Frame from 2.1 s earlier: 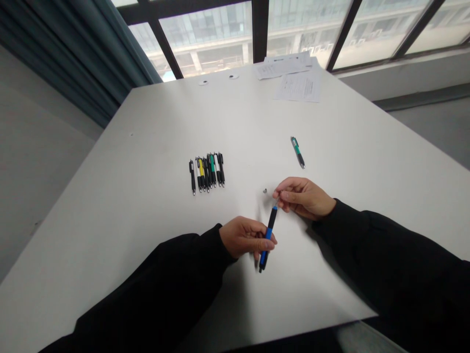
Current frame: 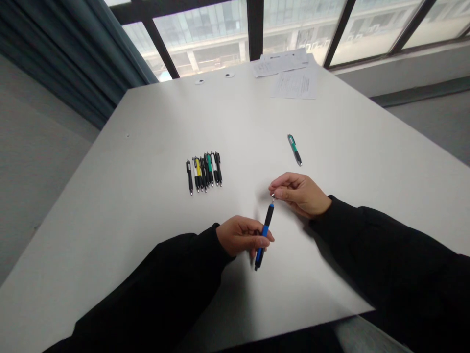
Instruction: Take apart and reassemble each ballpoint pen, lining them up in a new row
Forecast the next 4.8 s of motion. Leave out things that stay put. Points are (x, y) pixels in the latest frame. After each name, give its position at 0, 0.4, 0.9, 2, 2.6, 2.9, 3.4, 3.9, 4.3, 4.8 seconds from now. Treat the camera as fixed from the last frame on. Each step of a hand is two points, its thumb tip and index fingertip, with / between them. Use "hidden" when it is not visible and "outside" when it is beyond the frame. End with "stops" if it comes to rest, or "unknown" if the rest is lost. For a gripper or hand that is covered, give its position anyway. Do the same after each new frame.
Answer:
blue ballpoint pen: (264, 235) (264, 238) (262, 238) (260, 239) (260, 237) (262, 236) (262, 237) (262, 236) (258, 216) (264, 207)
silver cone tip of blue pen: (272, 194) (274, 201) (278, 203) (280, 209) (280, 208) (281, 208) (268, 200) (256, 193) (247, 188) (251, 201)
left hand: (272, 244)/(273, 242) (270, 244)/(273, 243) (269, 239)/(272, 244) (267, 236)/(269, 248) (267, 234)/(268, 248) (268, 234)/(267, 249) (268, 235)/(267, 248) (269, 234)/(268, 248) (262, 219)/(264, 220) (254, 212)/(265, 214)
right hand: (275, 194)/(276, 186) (277, 205)/(277, 196) (282, 212)/(279, 199) (282, 221)/(281, 211) (276, 206)/(275, 209) (276, 202)/(286, 216) (275, 209)/(294, 218) (275, 207)/(293, 217) (272, 216)/(276, 214) (280, 187)/(277, 185)

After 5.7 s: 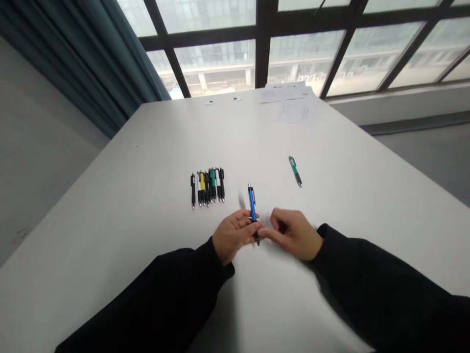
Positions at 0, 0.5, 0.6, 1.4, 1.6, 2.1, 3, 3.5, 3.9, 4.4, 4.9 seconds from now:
blue ballpoint pen: (253, 213) (282, 177) (288, 172) stops
black ballpoint pen: (222, 184) (222, 184) (222, 184) (222, 184) (222, 184) (222, 184) (243, 191) (256, 207) stops
silver cone tip of blue pen: (258, 244) hidden hidden hidden hidden hidden (295, 187) stops
silver cone tip of black pen: (223, 200) (223, 200) (223, 200) (223, 200) (223, 200) hidden hidden hidden (229, 207) stops
left hand: (262, 224)/(257, 218) (258, 207)/(255, 211) (259, 210)/(255, 215) (260, 209)/(257, 218) (260, 209)/(257, 219) (242, 206)/(239, 206) (231, 203)/(232, 205) (236, 210)/(239, 208) (229, 211)/(230, 207) (230, 210)/(230, 209) (229, 209)/(230, 211)
right hand: (260, 234)/(278, 231) (285, 194)/(290, 200) (290, 189)/(296, 196) (293, 185)/(301, 191) (293, 185)/(302, 191) (282, 193)/(297, 201) (275, 205)/(282, 203) (277, 206)/(277, 206) (276, 211)/(279, 205) (278, 205)/(279, 204) (278, 205)/(280, 206)

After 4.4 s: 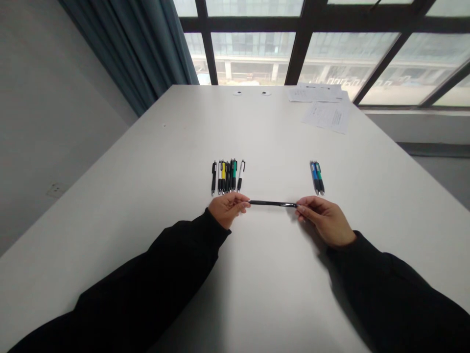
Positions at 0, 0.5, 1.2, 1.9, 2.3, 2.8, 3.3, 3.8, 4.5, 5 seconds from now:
black ballpoint pen: (273, 204) (273, 204) (273, 206) (272, 207) (272, 207) (272, 210) (281, 213) (263, 208) (245, 229) (246, 225)
silver cone tip of black pen: (249, 202) (249, 204) (249, 204) (248, 205) (248, 206) (247, 209) (262, 220) (280, 234) (279, 228) (279, 224)
left hand: (249, 203)/(248, 202) (248, 202)/(247, 204) (248, 201)/(247, 208) (248, 200)/(244, 215) (247, 200)/(242, 217) (247, 199)/(242, 219) (265, 218)/(264, 215) (283, 231)/(272, 225) (277, 226)/(258, 237) (276, 222)/(261, 236)
right hand: (298, 208)/(298, 207) (299, 207)/(299, 209) (299, 206)/(300, 212) (299, 204)/(301, 217) (300, 204)/(302, 220) (299, 205)/(304, 225) (304, 199)/(305, 215) (281, 218)/(282, 235) (277, 222)/(282, 237) (275, 230)/(277, 228)

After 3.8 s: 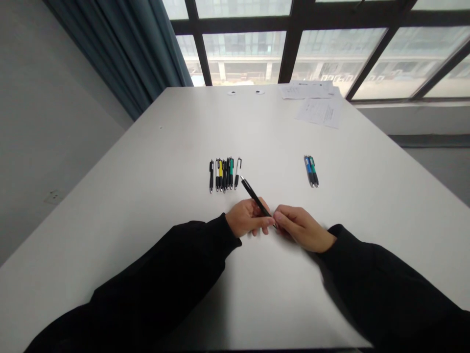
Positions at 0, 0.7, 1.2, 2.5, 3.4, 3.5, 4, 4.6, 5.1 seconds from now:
black ballpoint pen: (258, 201) (242, 223) (243, 219) (240, 217) (235, 210) stops
silver cone tip of black pen: (275, 225) (275, 219) (274, 215) (274, 220) (283, 204) stops
small metal spring: hidden hidden hidden hidden hidden hidden (272, 212) (277, 219) (287, 208)
left hand: (278, 222)/(269, 218) (273, 218)/(256, 229) (271, 214)/(258, 229) (269, 213)/(263, 231) (264, 209)/(265, 217) (264, 209)/(265, 217) (266, 208)/(269, 216) (265, 213)/(266, 220) (263, 211)/(263, 219)
right hand: (276, 210)/(278, 226) (273, 214)/(279, 228) (271, 221)/(273, 220) (273, 221)/(273, 218) (287, 208)/(285, 208) (287, 207)/(283, 207) (280, 219)/(276, 213) (284, 223)/(283, 223) (293, 211)/(293, 211)

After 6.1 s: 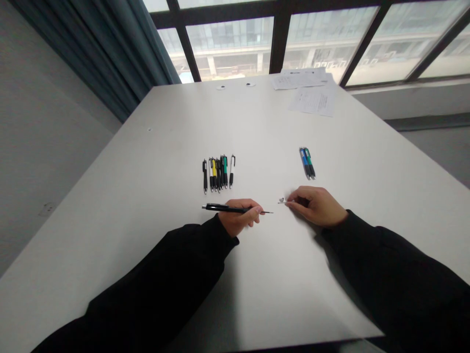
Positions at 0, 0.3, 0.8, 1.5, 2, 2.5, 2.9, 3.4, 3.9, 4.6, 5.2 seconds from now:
black ballpoint pen: (231, 209) (231, 209) (230, 209) (227, 206) (228, 205) (230, 207) (241, 214) (275, 202) (277, 207) stops
thin ink refill: (267, 212) (267, 213) (266, 210) (281, 206) (282, 204) (280, 202) stops
left hand: (260, 207)/(261, 215) (260, 208)/(262, 215) (260, 207)/(262, 214) (256, 200)/(259, 209) (255, 199)/(259, 208) (255, 206)/(264, 205) (266, 223)/(274, 198) (260, 208)/(257, 200) (259, 210)/(261, 206) (256, 207)/(258, 207) (252, 207)/(255, 206)
right hand: (289, 204)/(289, 204) (289, 204)/(289, 204) (289, 202)/(291, 203) (296, 208)/(295, 211) (297, 206)/(296, 206) (296, 202)/(297, 203) (271, 218)/(268, 219) (298, 202)/(302, 205) (298, 209)/(299, 210) (299, 204)/(302, 205) (297, 207)/(300, 206)

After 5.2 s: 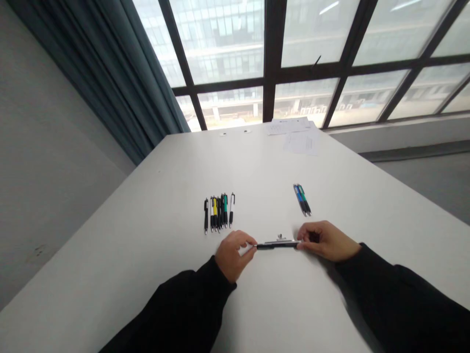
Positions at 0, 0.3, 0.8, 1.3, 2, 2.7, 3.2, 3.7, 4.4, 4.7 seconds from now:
black ballpoint pen: (277, 245) (276, 247) (274, 244) (274, 244) (276, 243) (276, 242) (263, 276) (264, 275) stops
thin ink refill: (279, 241) (279, 241) (279, 241) (279, 241) (279, 241) (279, 241) (279, 241) (278, 245) (295, 235) (293, 232)
left hand: (252, 248)/(255, 246) (247, 250)/(253, 247) (245, 249)/(251, 247) (248, 248)/(251, 247) (250, 249)/(255, 247) (255, 240)/(261, 245) (274, 272)/(279, 269) (275, 269)/(272, 265) (276, 271)/(272, 266) (278, 272)/(275, 267)
right hand: (298, 246)/(301, 245) (299, 249)/(299, 246) (301, 244)/(301, 246) (297, 244)/(300, 245) (299, 244)/(298, 245) (297, 236)/(301, 240) (283, 251)/(283, 252) (291, 244)/(291, 248) (307, 218)/(303, 221) (305, 217)/(302, 217)

